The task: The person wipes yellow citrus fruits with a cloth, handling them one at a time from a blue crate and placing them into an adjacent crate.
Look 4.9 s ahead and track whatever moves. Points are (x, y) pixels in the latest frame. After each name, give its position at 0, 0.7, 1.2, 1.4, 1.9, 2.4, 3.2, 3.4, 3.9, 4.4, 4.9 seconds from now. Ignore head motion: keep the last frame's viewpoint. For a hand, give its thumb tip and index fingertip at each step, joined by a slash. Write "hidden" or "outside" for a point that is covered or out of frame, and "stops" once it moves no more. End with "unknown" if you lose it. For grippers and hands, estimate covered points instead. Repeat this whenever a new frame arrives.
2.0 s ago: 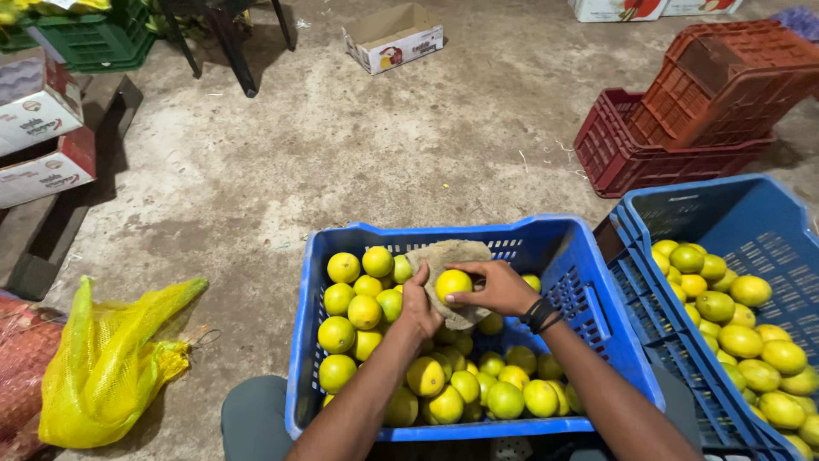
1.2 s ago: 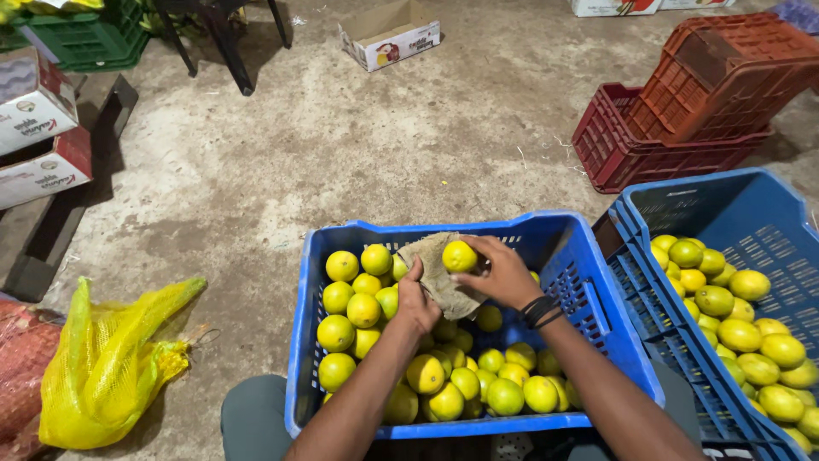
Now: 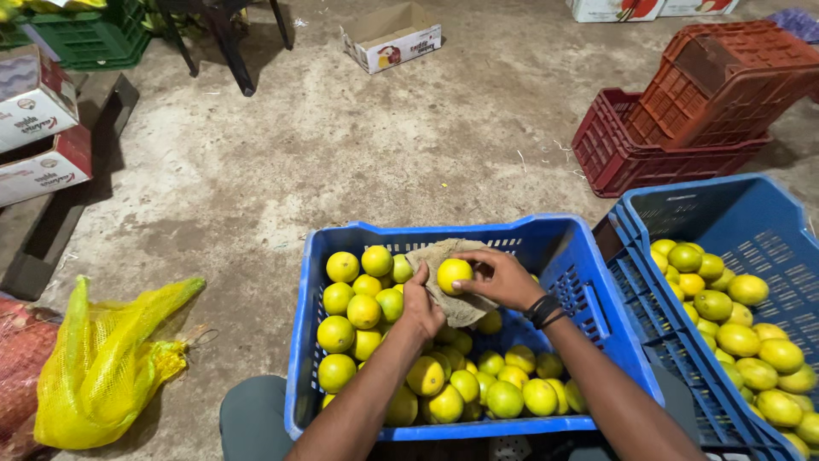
yellow-green citrus fruit: (454, 275) (454, 280) (452, 281) (455, 269) (459, 265) (462, 267) (456, 283) (464, 259) (463, 260) (459, 260) (458, 270)
right hand: (460, 285)/(455, 258) (459, 284)/(455, 259) (454, 287)/(452, 258) (455, 292)/(455, 252) (454, 281)/(462, 246) (456, 286)/(467, 251) (457, 295)/(450, 256) (456, 280)/(461, 240) (457, 281)/(461, 239) (458, 273)/(467, 241) (465, 294)/(449, 255)

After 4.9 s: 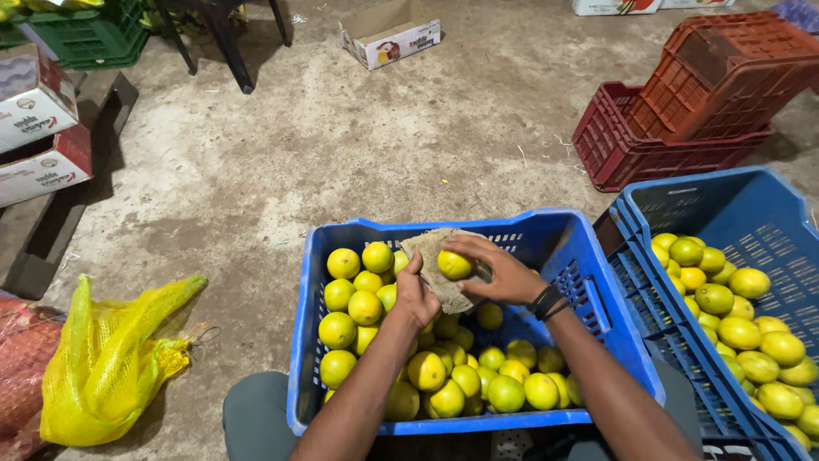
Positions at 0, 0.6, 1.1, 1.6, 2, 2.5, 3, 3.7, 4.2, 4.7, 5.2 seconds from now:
yellow-green citrus fruit: (454, 262) (452, 265) (455, 270) (455, 270) (622, 202) (698, 276) stops
yellow-green citrus fruit: (531, 277) (531, 277) (531, 277) (531, 277) (531, 277) (526, 284) (522, 288) (499, 248) (440, 283) (455, 272) (458, 266)
right hand: (462, 287)/(446, 247) (459, 287)/(447, 249) (456, 294)/(443, 252) (455, 287)/(450, 256) (601, 210)/(636, 188) (498, 294)/(497, 272) (521, 297)/(517, 278) (492, 264)/(492, 234) (441, 306)/(430, 265) (457, 293)/(445, 249) (456, 288)/(451, 248)

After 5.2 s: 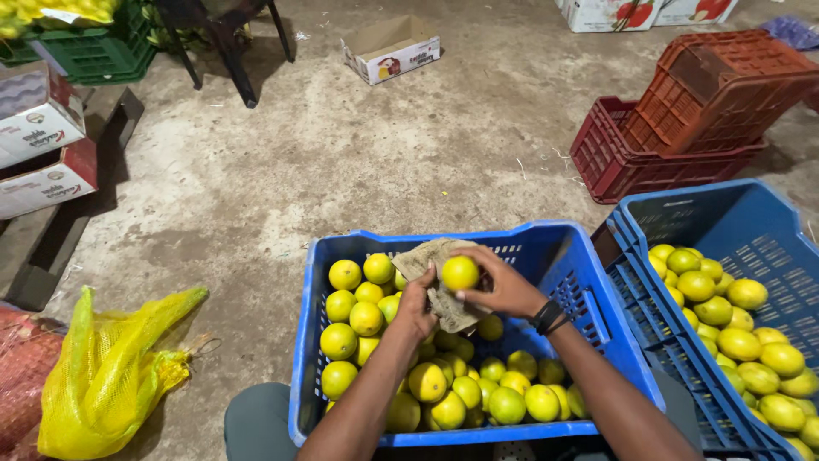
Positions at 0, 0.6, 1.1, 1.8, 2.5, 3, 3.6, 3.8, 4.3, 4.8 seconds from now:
yellow-green citrus fruit: (461, 274) (457, 277) (458, 289) (465, 251) (459, 276) (453, 273) (469, 257) (460, 281) (459, 273) (463, 271)
right hand: (459, 297)/(454, 257) (461, 295)/(453, 258) (456, 306)/(448, 267) (470, 278)/(462, 237) (454, 296)/(451, 256) (458, 294)/(450, 255) (457, 279)/(463, 242) (461, 289)/(460, 259) (457, 295)/(450, 255) (460, 287)/(457, 247)

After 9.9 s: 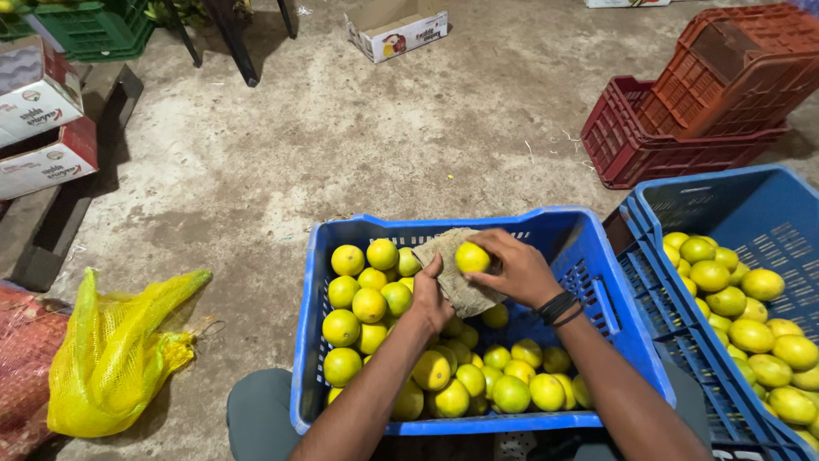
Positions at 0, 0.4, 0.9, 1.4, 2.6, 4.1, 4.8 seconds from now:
beige wiping cloth: (456, 274) (459, 273) (460, 273) (459, 275) (455, 250) (445, 246) (449, 251)
yellow-green citrus fruit: (473, 257) (468, 273) (471, 276) (480, 270) (496, 280) hidden hidden
yellow citrus fruit: (495, 316) (495, 316) (495, 316) (495, 316) (492, 315) (449, 257) (469, 236)
left hand: (438, 252)/(469, 250) (439, 253)/(471, 251) (441, 254)/(474, 254) (437, 255)/(468, 252) (423, 239)/(441, 229) (417, 236)/(455, 232) (425, 240)/(458, 231)
right hand: (468, 279)/(468, 241) (464, 289)/(460, 251) (469, 290)/(466, 258) (478, 285)/(477, 249) (495, 336)/(480, 300) (460, 271)/(458, 235) (458, 257)/(469, 217)

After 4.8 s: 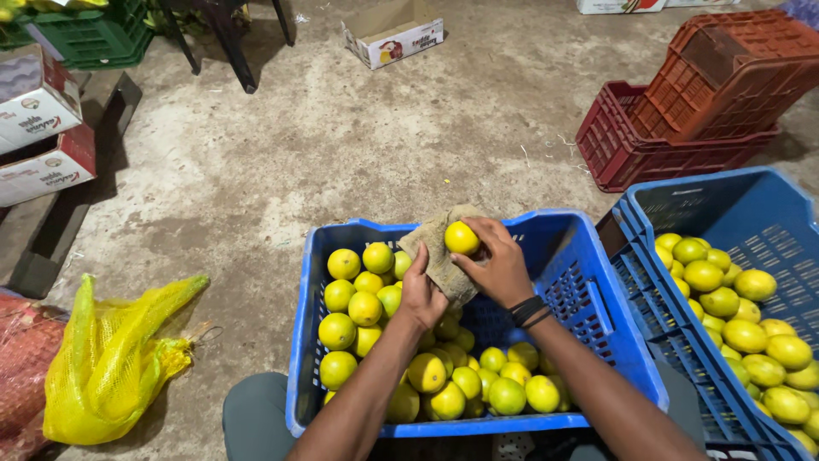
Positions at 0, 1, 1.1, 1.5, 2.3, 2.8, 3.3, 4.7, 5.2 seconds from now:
yellow citrus fruit: (462, 238) (462, 244) (454, 256) (459, 248) (460, 267) (465, 250) (474, 234) (463, 243) (475, 234)
right hand: (452, 259)/(461, 220) (456, 266)/(467, 228) (452, 274)/(458, 236) (451, 271)/(456, 229) (449, 287)/(451, 249) (458, 270)/(461, 231) (464, 259)/(475, 215) (455, 268)/(461, 227) (464, 262)/(474, 219)

